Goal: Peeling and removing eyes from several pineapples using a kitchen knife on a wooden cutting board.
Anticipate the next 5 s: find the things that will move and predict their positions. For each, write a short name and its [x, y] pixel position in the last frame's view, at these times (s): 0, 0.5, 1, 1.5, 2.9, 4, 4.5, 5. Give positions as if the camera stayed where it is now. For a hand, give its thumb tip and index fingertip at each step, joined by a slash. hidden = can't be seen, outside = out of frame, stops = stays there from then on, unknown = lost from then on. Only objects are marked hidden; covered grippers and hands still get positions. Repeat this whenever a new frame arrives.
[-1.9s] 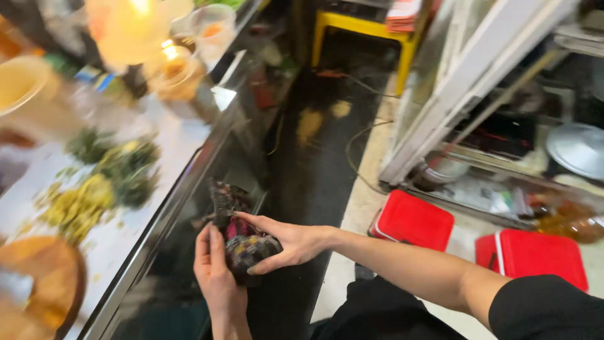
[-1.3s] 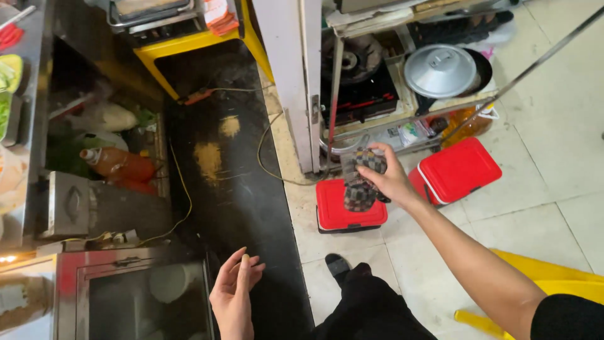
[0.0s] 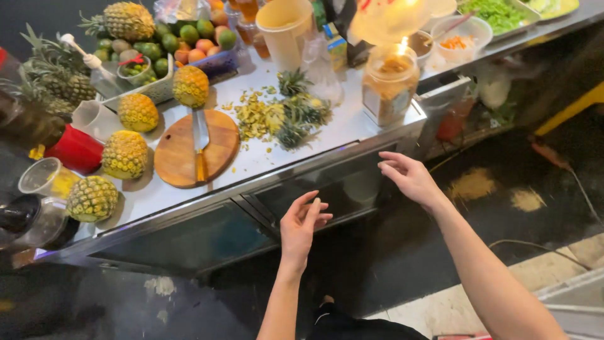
crumpled clear plastic bag: [321, 74] [322, 48] [336, 16] [355, 64] stops
leafy pineapple crown: [293, 83] [293, 83] [293, 83] [293, 83] [280, 69] [275, 70] [205, 68] outside
bunch of leafy pineapple crowns: [300, 120] [300, 120] [300, 120] [298, 99] [303, 106] hidden hidden hidden
left hand: [317, 204]/[318, 193] [203, 152]/[209, 147] [196, 116]/[201, 113] [278, 115]/[265, 87] [280, 72]/[254, 36] [296, 78]/[282, 64] [186, 63]/[198, 58] outside
right hand: [385, 168]/[382, 155] [314, 51]/[334, 35] [320, 11]/[318, 7] [295, 93]/[293, 71] [293, 103]/[292, 77] unknown

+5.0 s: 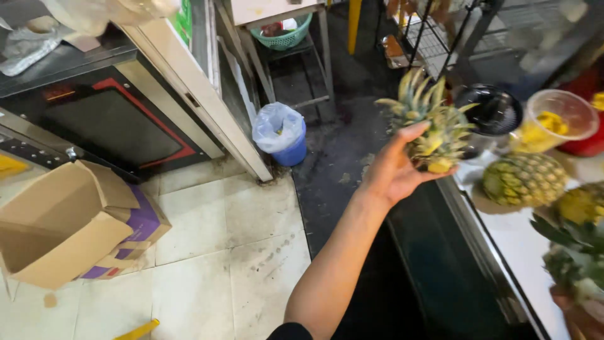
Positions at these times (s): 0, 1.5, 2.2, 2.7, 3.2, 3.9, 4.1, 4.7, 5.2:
leafy pineapple crown: [427, 127] [307, 168] [307, 168] hidden hidden hidden hidden hidden hidden
bunch of leafy pineapple crowns: hidden [322, 190] [293, 172] hidden hidden hidden hidden hidden hidden
translucent plastic bin liner: [277, 127] [330, 183] [302, 178] hidden hidden hidden hidden hidden hidden
left hand: [417, 131]/[438, 125] [303, 183]/[295, 173] [270, 192]/[259, 186] [293, 223]/[290, 199] [513, 335]/[514, 330] outside outside outside outside

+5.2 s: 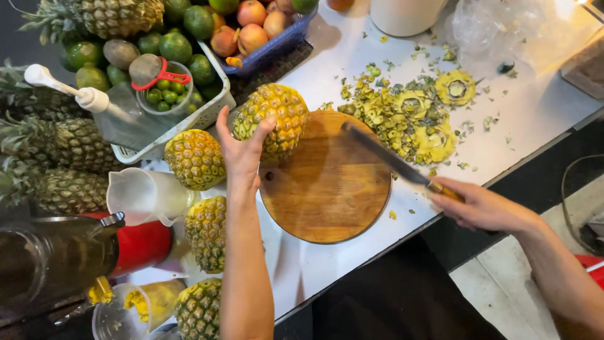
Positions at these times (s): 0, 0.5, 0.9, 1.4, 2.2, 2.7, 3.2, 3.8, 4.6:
kitchen knife with wooden handle: [401, 165] [385, 139] [357, 161] [349, 143] [349, 129] [375, 155] [365, 148] [370, 177] [367, 159]
trimmed yellow pineapple: [272, 120] [321, 166] [311, 166] [308, 168] [299, 172] [302, 174] [306, 174] [310, 172] [303, 175]
left hand: [272, 122]/[229, 104] [347, 182]/[312, 120] [334, 161]/[301, 140] [333, 157]/[306, 134] [332, 153]/[305, 130] [330, 157]/[303, 129] [336, 159]/[309, 132] [334, 164]/[311, 135] [335, 156]/[307, 132]
right hand: [429, 204]/[417, 188] [395, 206]/[399, 163] [384, 214]/[379, 184] [374, 203]/[370, 174] [372, 189]/[364, 168] [384, 195]/[373, 184] [388, 204]/[384, 178] [393, 240]/[391, 204] [382, 208]/[375, 182]

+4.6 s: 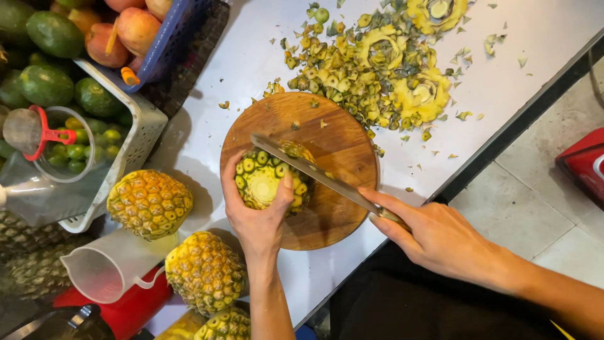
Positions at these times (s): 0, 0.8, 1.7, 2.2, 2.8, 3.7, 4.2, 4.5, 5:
kitchen knife with wooden handle: [326, 178] [324, 154] [334, 200] [297, 170] [333, 186] [326, 167] [320, 180] [332, 201] [312, 174]
left hand: [289, 175]/[244, 153] [286, 179]/[245, 147] [289, 185]/[253, 160] [292, 184]/[253, 162] [283, 180]/[248, 157] [283, 181]/[251, 154] [287, 181]/[248, 156] stops
right hand: [370, 216]/[353, 177] [357, 180]/[346, 163] [385, 254]/[372, 204] [360, 219]/[343, 178] [384, 229]/[367, 193] [364, 200]/[353, 182] [376, 231]/[363, 188] [387, 256]/[374, 207] [370, 223]/[350, 182]

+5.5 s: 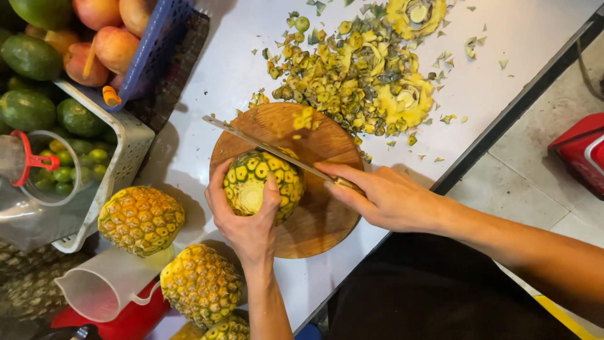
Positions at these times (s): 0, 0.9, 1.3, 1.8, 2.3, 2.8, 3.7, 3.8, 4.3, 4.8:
kitchen knife with wooden handle: [283, 156] [299, 190] [324, 206] [321, 197] [312, 208] [310, 208] [305, 201] [271, 183] [268, 173] [304, 187]
trimmed yellow pineapple: [263, 185] [264, 193] [260, 202] [250, 217] [248, 212] [249, 205] [253, 190] [254, 188] [244, 188] [243, 184]
left hand: [273, 180]/[231, 163] [273, 190]/[229, 172] [272, 201]/[224, 185] [264, 208]/[216, 198] [263, 203]/[216, 191] [262, 198]/[220, 185] [279, 202]/[216, 165] [279, 201]/[214, 165] [275, 199]/[213, 162] [273, 200]/[214, 162]
right hand: [345, 196]/[328, 166] [360, 241]/[345, 195] [381, 253]/[363, 209] [376, 242]/[362, 203] [367, 254]/[351, 206] [364, 258]/[350, 209] [354, 245]/[341, 199] [336, 229]/[322, 186] [324, 215]/[310, 179] [354, 224]/[336, 192]

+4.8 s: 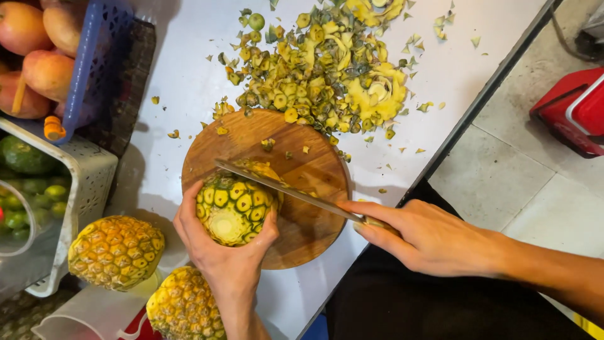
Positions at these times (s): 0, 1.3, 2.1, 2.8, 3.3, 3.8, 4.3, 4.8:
kitchen knife with wooden handle: [302, 195] [270, 218] [254, 208] [269, 192] [284, 188] [265, 224] [264, 222] [284, 213]
trimmed yellow pineapple: [238, 203] [238, 208] [235, 218] [227, 216] [233, 218] [236, 212] [235, 218] [228, 216]
left hand: [272, 215]/[202, 184] [268, 223]/[193, 191] [265, 228]/[189, 195] [259, 225]/[191, 193] [258, 239]/[198, 195] [264, 233]/[197, 194] [263, 236]/[192, 196] [261, 232]/[190, 191]
right hand: [361, 228]/[335, 196] [342, 260]/[315, 215] [329, 249]/[306, 205] [328, 231]/[308, 198] [325, 210]/[314, 191] [337, 268]/[311, 220] [326, 259]/[305, 212] [335, 249]/[312, 207]

